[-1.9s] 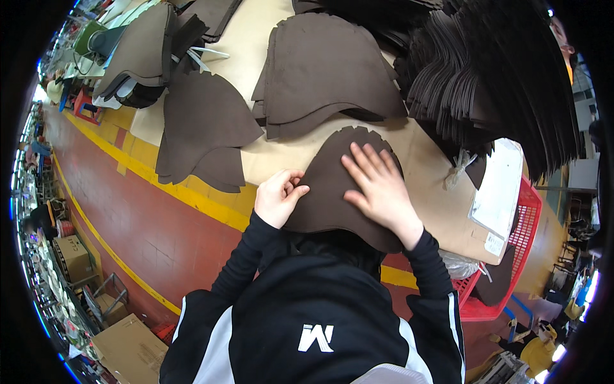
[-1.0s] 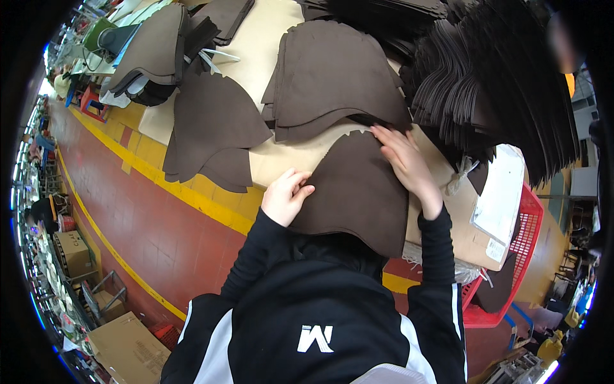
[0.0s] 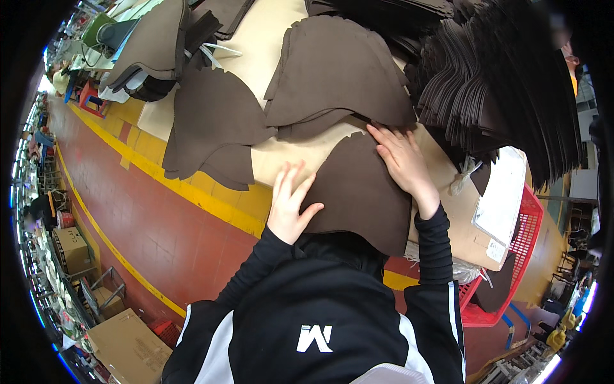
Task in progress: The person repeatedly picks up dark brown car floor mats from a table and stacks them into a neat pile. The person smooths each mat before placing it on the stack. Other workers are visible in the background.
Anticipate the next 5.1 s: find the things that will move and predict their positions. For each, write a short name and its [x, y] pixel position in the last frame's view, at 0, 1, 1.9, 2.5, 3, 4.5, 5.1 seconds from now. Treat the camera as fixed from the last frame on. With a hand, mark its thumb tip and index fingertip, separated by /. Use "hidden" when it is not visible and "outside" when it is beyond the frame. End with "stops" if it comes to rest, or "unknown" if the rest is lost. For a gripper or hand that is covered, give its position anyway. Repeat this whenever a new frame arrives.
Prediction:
dark brown mat: hidden hidden [358, 189] [342, 78] [338, 71] hidden hidden
left hand: [318, 205]/[314, 174] [323, 200]/[320, 171] [325, 206]/[305, 173] [291, 100]/[279, 65] [326, 203]/[316, 165] [330, 209]/[340, 187] [289, 66]/[276, 50]
right hand: [379, 147]/[371, 128] [378, 151]/[371, 131] [373, 165]/[365, 143] [409, 209]/[413, 182] [373, 156]/[367, 136] [441, 188]/[437, 171] [376, 162]/[381, 132]

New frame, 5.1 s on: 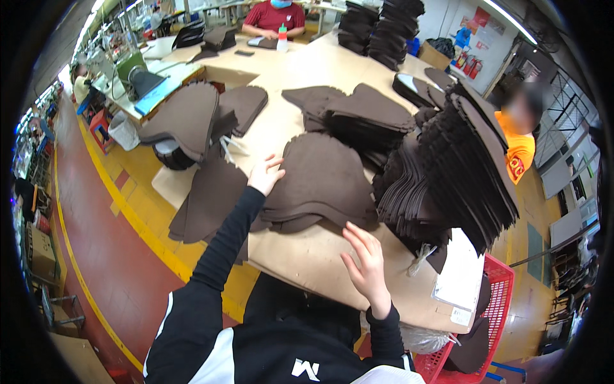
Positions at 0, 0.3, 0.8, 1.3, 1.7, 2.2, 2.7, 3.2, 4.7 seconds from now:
stack of dark brown mats: [319, 182] [320, 180] [304, 221] [322, 249] [352, 249] [373, 253] [367, 261] [473, 309] [458, 312]
thin stack of dark brown mats: [209, 200] [209, 200] [209, 200] [209, 200] [209, 200] [209, 200] [209, 200] [209, 200] [287, 233]
left hand: [284, 170]/[275, 153] [298, 171]/[276, 160] [290, 182]/[284, 181] [293, 225]/[299, 191] [288, 251]/[300, 214] [312, 252]/[309, 208] [335, 258]/[337, 220] [347, 281]/[360, 236] [281, 261]/[275, 238]
right hand: [344, 250]/[348, 228] [344, 168]/[366, 165] [340, 222]/[339, 221] [330, 270]/[349, 251] [364, 288]/[402, 241] [372, 284]/[409, 265] [378, 286]/[401, 263] [427, 307]/[445, 290] [354, 234]/[334, 217]

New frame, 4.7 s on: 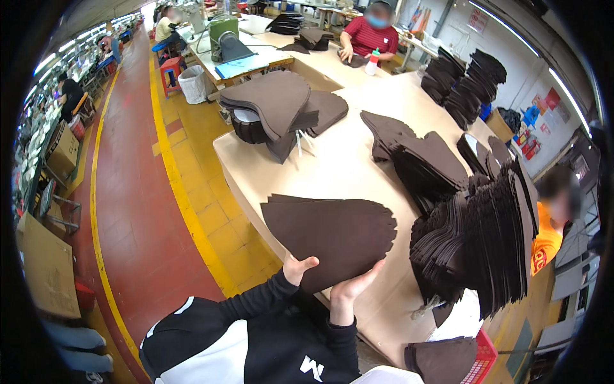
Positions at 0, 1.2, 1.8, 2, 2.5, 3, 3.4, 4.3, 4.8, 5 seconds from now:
thin stack of dark brown mats: [331, 238] [445, 363] stops
stack of dark brown mats: hidden [515, 225] [515, 225] [514, 227] [506, 221] [468, 251] [355, 275] [348, 272] [354, 274] [361, 286]
left hand: [316, 260]/[317, 238] [319, 235]/[320, 221] [325, 238]/[329, 234] [326, 239]/[330, 238] [328, 241]/[331, 240] [371, 252]/[393, 251] [329, 269]/[331, 256] [322, 262]/[324, 250] [312, 291]/[322, 255] [312, 291]/[332, 241]
right hand: [386, 262]/[373, 241] [511, 318]/[521, 313] [529, 274]/[520, 274] [529, 272]/[523, 270] [521, 249]/[515, 243] [421, 289]/[464, 292] [346, 326]/[349, 319] [458, 333]/[474, 335] [372, 304]/[391, 278] [366, 323]/[401, 294]

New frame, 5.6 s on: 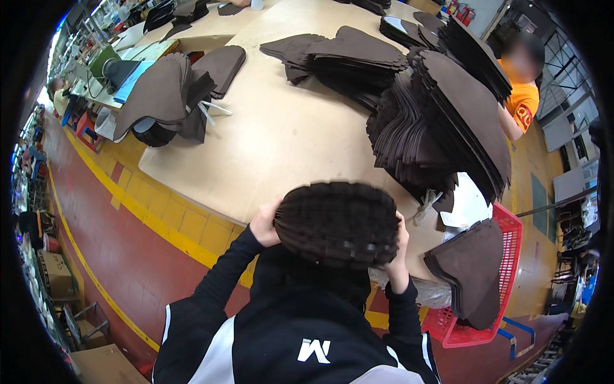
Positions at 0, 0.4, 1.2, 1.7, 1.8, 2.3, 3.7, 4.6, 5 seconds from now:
stack of dark brown mats: [336, 226] [327, 218] [327, 218] [327, 218] [327, 218] [327, 218] [327, 218] [325, 222] [319, 223]
dark brown mat: hidden [331, 215] [333, 213] [256, 153] [250, 148] [250, 148] hidden hidden hidden
left hand: [297, 236]/[296, 196] [280, 217]/[274, 194] [292, 238]/[295, 219] [211, 170]/[209, 153] [217, 178]/[215, 160] [297, 243]/[285, 200] [288, 218]/[282, 189] [269, 213]/[281, 200] [272, 206]/[285, 198]
right hand: [360, 242]/[386, 205] [376, 235]/[395, 209] [375, 170]/[364, 170] [339, 250]/[326, 224] [321, 255]/[306, 233] [351, 165]/[344, 147] [390, 192]/[383, 182] [364, 197]/[372, 181] [367, 195]/[384, 183]

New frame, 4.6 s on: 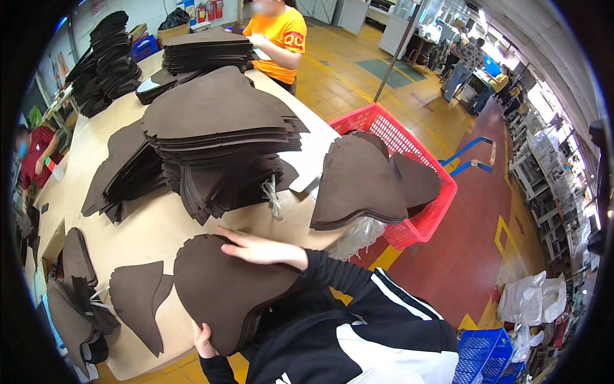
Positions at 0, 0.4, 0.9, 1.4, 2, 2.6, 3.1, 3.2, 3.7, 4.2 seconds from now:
stack of dark brown mats: [230, 288] [230, 292] [232, 292] [226, 292] [205, 304] stops
dark brown mat: [225, 283] [225, 285] [227, 286] [223, 289] [223, 281] [152, 288] [135, 300] [135, 300] hidden hidden
dark brown mat: hidden hidden hidden hidden hidden [208, 296] [208, 296] [208, 296] [137, 298] [136, 301]
left hand: [198, 323]/[196, 305] [192, 318]/[195, 302] [187, 319]/[177, 306] [197, 318]/[183, 310] [201, 315]/[188, 303] [144, 325]/[131, 319] [219, 312]/[181, 299] [216, 312]/[180, 298] [143, 329]/[123, 324] [207, 314]/[184, 302]
right hand: [223, 249]/[223, 228] [225, 244]/[233, 218] [247, 224]/[265, 195] [236, 256]/[241, 222] [243, 322]/[215, 319] [236, 266]/[209, 252] [210, 282]/[187, 273] [197, 260]/[178, 247] [255, 311]/[223, 303] [202, 240]/[189, 227]

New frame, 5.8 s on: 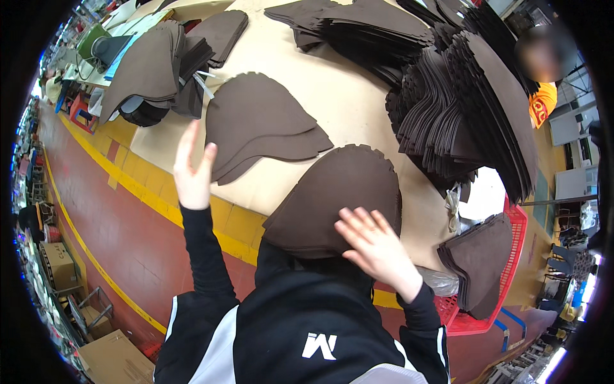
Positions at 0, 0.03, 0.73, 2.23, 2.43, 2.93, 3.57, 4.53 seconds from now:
dark brown mat: hidden hidden hidden [340, 195] [340, 195] [330, 182] [255, 112] hidden
left hand: [208, 146]/[195, 121] [222, 154]/[209, 127] [311, 199]/[298, 172] [211, 150]/[190, 130] [300, 199]/[280, 161] [274, 184]/[268, 159] [306, 211]/[297, 182] [299, 208]/[293, 183]
right hand: [347, 255]/[340, 223] [342, 255]/[333, 224] [391, 176]/[395, 152] [339, 247]/[324, 222] [344, 208]/[335, 182] [387, 211]/[388, 178] [377, 171]/[376, 146] [366, 169]/[361, 145]

